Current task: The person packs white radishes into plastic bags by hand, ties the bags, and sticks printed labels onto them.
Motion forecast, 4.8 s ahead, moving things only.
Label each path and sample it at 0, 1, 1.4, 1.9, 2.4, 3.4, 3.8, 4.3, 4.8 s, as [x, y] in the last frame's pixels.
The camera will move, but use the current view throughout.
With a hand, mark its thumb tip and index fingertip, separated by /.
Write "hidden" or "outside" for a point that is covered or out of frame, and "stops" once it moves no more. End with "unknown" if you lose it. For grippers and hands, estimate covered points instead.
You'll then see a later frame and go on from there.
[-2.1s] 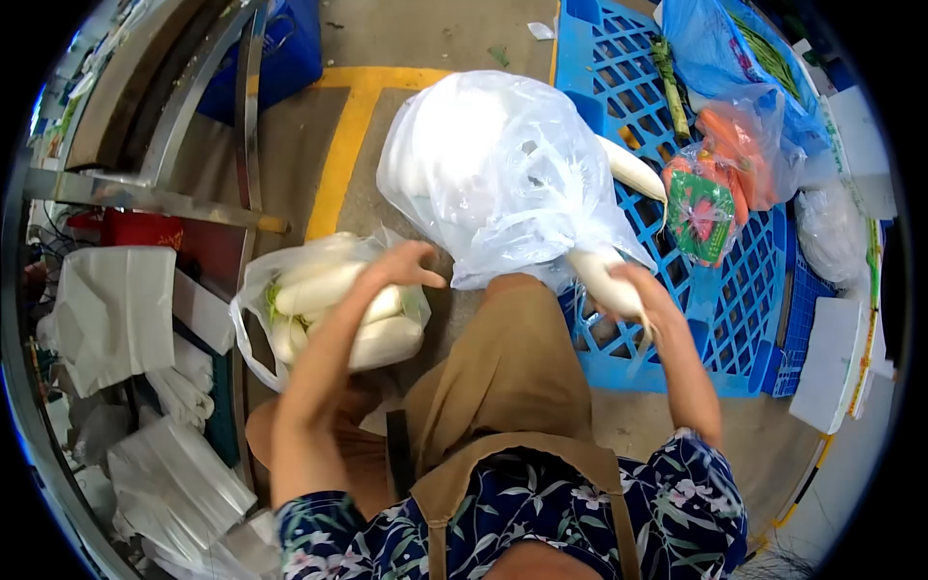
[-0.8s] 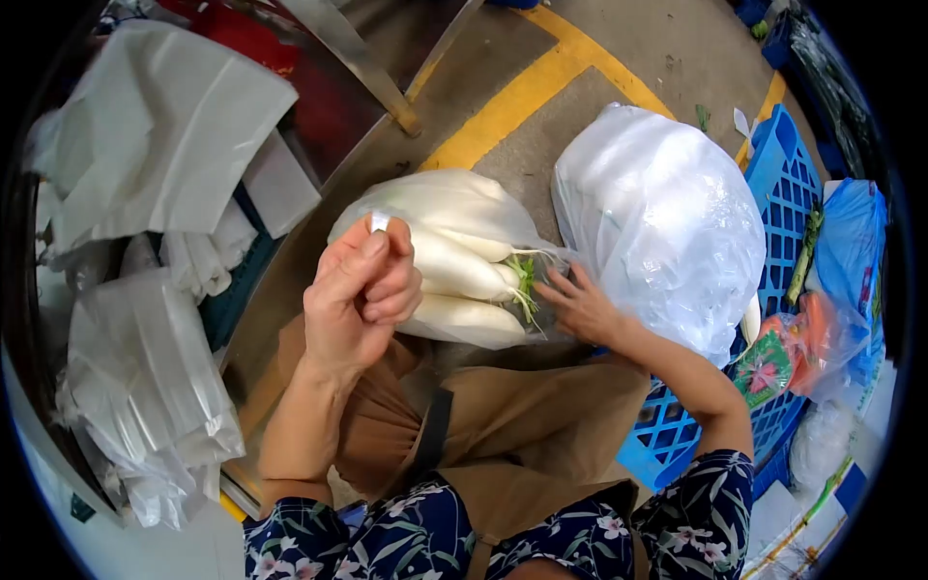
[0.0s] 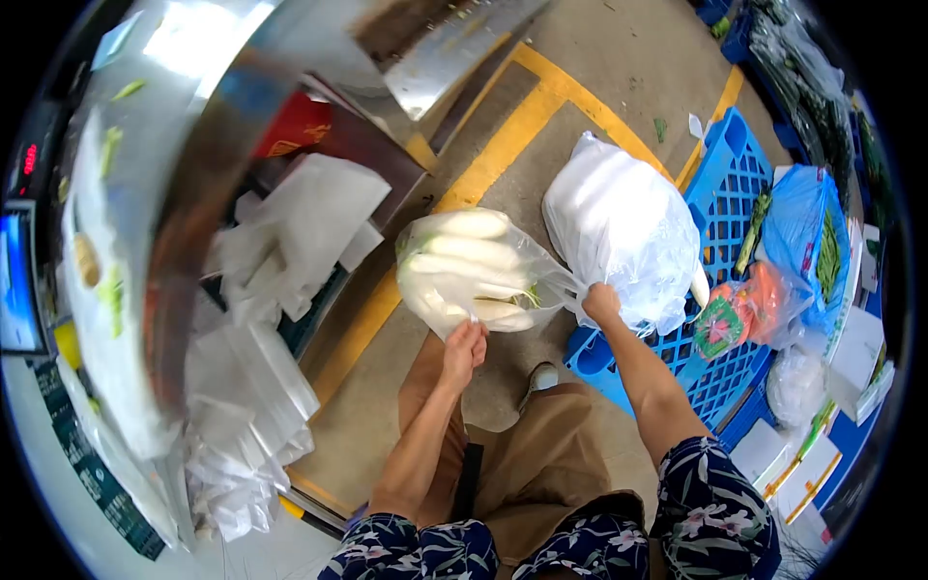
clear plastic bag of white radishes: [476, 271] [842, 399] hidden hidden hidden hidden hidden hidden hidden
large white plastic sack of radishes: [621, 232] [621, 232] [621, 232] [621, 232] [621, 232] [621, 232] [621, 232] [736, 288] [667, 285]

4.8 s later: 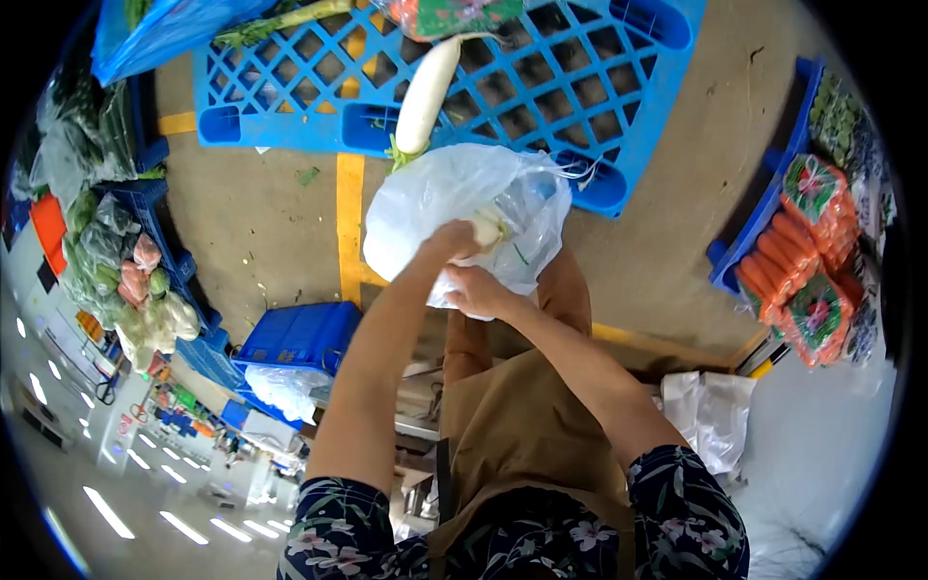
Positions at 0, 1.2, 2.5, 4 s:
large white plastic sack of radishes: [467, 220] [459, 261] [433, 265] [435, 262]
left hand: [472, 248]/[466, 245] [438, 284]/[443, 251] [406, 286]/[420, 271] [386, 303]/[411, 287]
right hand: [448, 295]/[444, 273] [469, 245]/[475, 218] [457, 252]/[452, 239] [526, 303]/[531, 285]

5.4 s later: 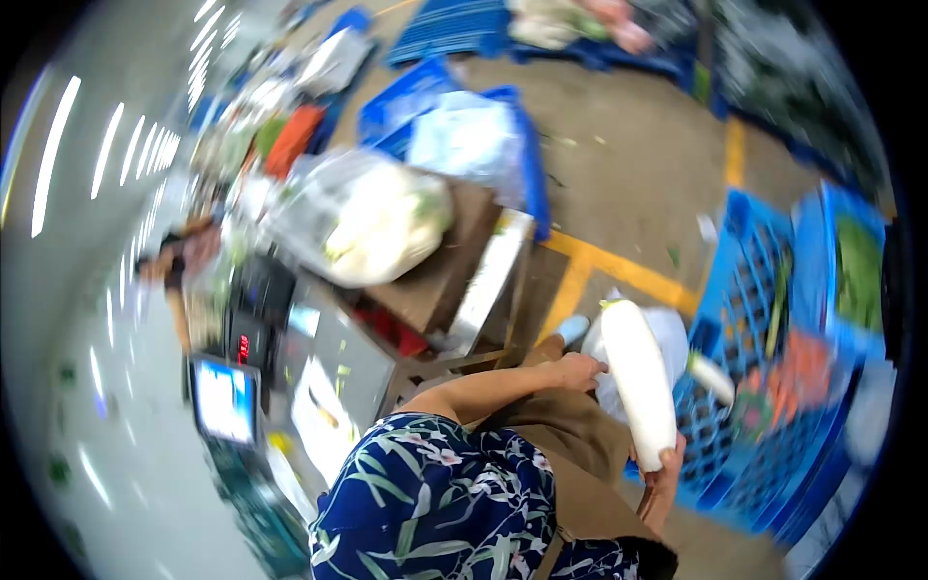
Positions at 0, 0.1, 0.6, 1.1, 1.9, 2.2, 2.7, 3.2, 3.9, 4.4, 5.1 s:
clear plastic bag of white radishes: [365, 217] [365, 217] [358, 213] [396, 228] [364, 232] [371, 232] [363, 224] [373, 225] [396, 216] stops
long white radish with a green top: [638, 380] [608, 354] [330, 251] [331, 230] [360, 230] [368, 226] [355, 239] [373, 231] [587, 317] [689, 442] [694, 414]
left hand: [593, 386]/[602, 371] [564, 356]/[570, 339] [274, 234]/[258, 242] [241, 242]/[249, 237] [261, 224]/[275, 223] [279, 218]/[288, 215] [264, 233]/[275, 234] [287, 218]/[297, 219] [396, 177]/[397, 170] [629, 386]/[627, 384] [680, 316]/[676, 332]
right hand: [666, 451]/[650, 421] [650, 427]/[638, 392] [311, 245]/[331, 256] [383, 168]/[391, 169] [343, 217]/[338, 208] [358, 227]/[346, 208] [360, 246]/[356, 219] [356, 234]/[377, 224] [576, 361]/[582, 366] [676, 446]/[669, 452] [662, 399]/[667, 389]

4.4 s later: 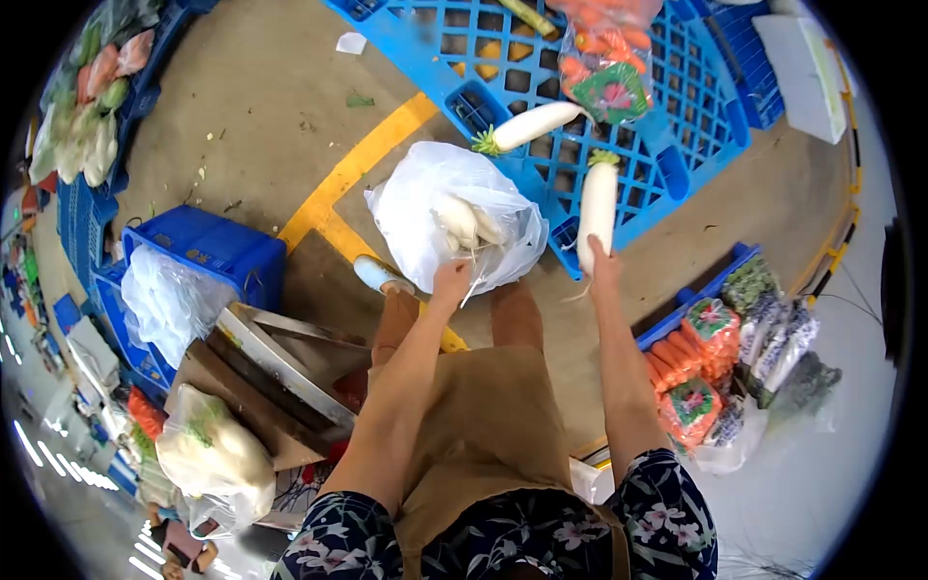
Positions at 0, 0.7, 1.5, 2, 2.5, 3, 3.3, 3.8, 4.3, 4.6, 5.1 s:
large white plastic sack of radishes: [455, 217] [440, 219] [440, 219] [440, 219] [454, 212] [431, 235] [429, 226] [420, 230] [423, 239] [425, 229] [423, 216]
long white radish with a green top: [597, 213] [566, 169] stops
short white radish with a green top: hidden [421, 178] [465, 319] [295, 434] [607, 214] [601, 195] stops
left hand: [471, 267]/[470, 265] [413, 153]/[435, 166] [411, 357]/[421, 337] [250, 467]/[242, 455] [501, 291]/[504, 282] [446, 271]/[444, 266] [448, 190]/[449, 178] [417, 248]/[428, 240] [470, 244]/[457, 262] [446, 168]/[469, 171] [443, 147]/[455, 152]
right hand: [591, 236]/[593, 242] [516, 224]/[507, 210] [501, 291]/[481, 276] [297, 470]/[280, 397] [595, 201]/[627, 181] [598, 177]/[619, 171] [486, 251]/[477, 247] [440, 229]/[453, 220] [472, 177]/[465, 182] [482, 196]/[473, 199] [455, 242]/[464, 243]

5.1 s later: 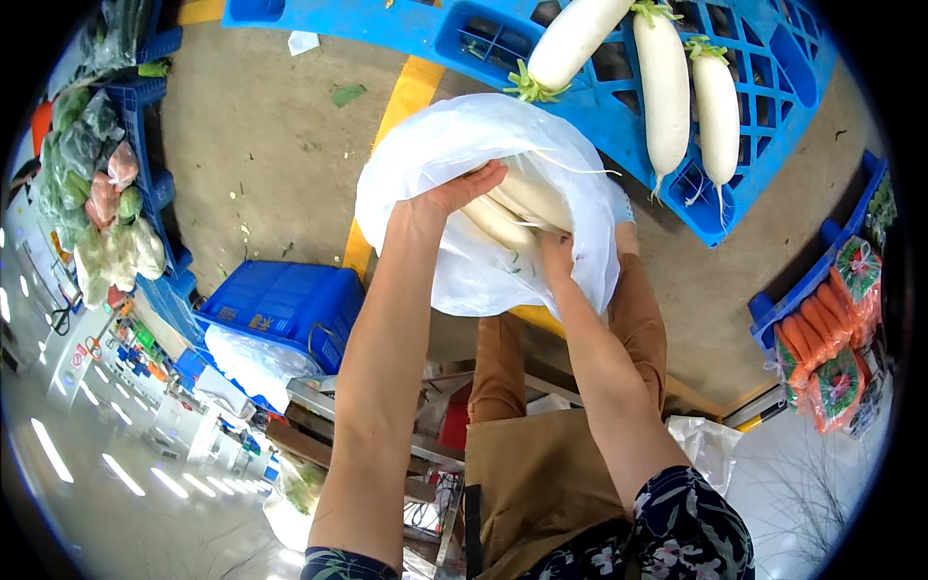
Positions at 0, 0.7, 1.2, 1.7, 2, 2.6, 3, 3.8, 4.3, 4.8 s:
large white plastic sack of radishes: [490, 203] [503, 195] [492, 198] [493, 197] [506, 185] [521, 178] [528, 193] [540, 194] [508, 190] [505, 188]
white radish with a long root: hidden hidden hidden [468, 151] [469, 149] [493, 206] [521, 258] [542, 256] [530, 217] [527, 243]
left hand: [443, 126]/[469, 124] [430, 121]/[461, 118] [431, 123]/[452, 119] [433, 116]/[450, 111] [426, 109]/[448, 106] [458, 184]/[475, 187] [516, 228]/[498, 216] [535, 230]/[515, 215] [556, 192]/[544, 189] [534, 254]/[533, 256]
right hand: [537, 235]/[553, 230] [542, 222]/[556, 221] [464, 241]/[496, 223] [556, 221]/[568, 219] [549, 214]/[560, 176] [563, 128]/[588, 128] [531, 229]/[523, 212] [566, 206]/[578, 187] [546, 218]/[567, 207] [562, 227]/[566, 214]

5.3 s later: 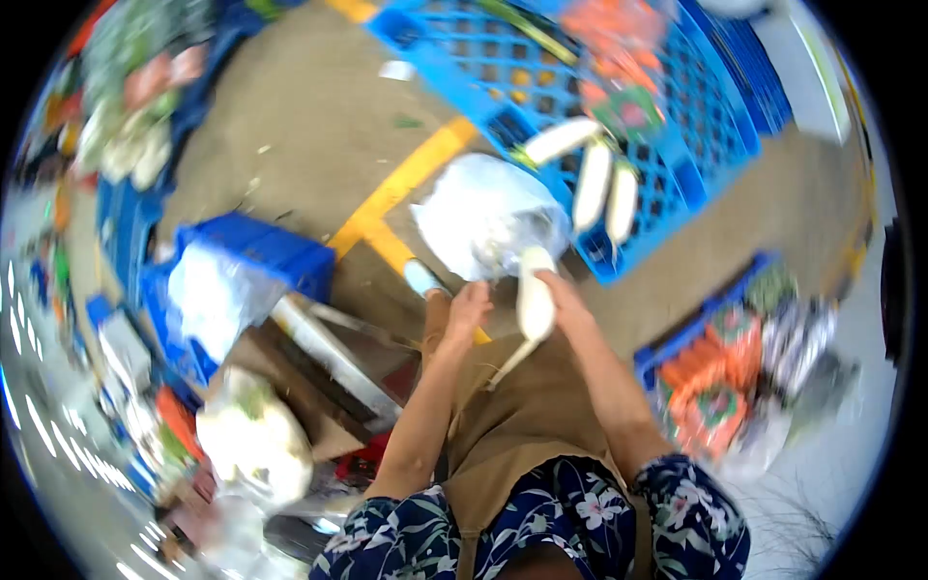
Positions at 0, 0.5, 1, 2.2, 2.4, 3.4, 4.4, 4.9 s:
white radish with a long root: [535, 294] [349, 387] [239, 516] [252, 474] [252, 474] [252, 474] hidden hidden
thick white radish: hidden [297, 459] [297, 459] [296, 461] [296, 450] [255, 487] [642, 206] [647, 195]
left hand: [485, 281]/[486, 286] [259, 477]/[241, 478] [252, 531]/[248, 523] [258, 537]/[255, 528] [258, 537]/[255, 530] [256, 536]/[256, 530] [546, 328]/[546, 320] [561, 290]/[555, 289]
right hand: [537, 272]/[533, 271] [328, 436]/[344, 411] [231, 546]/[220, 512] [278, 485]/[267, 472] [296, 483]/[280, 461] [235, 527]/[232, 499] [646, 237]/[648, 233] [628, 222]/[644, 219]

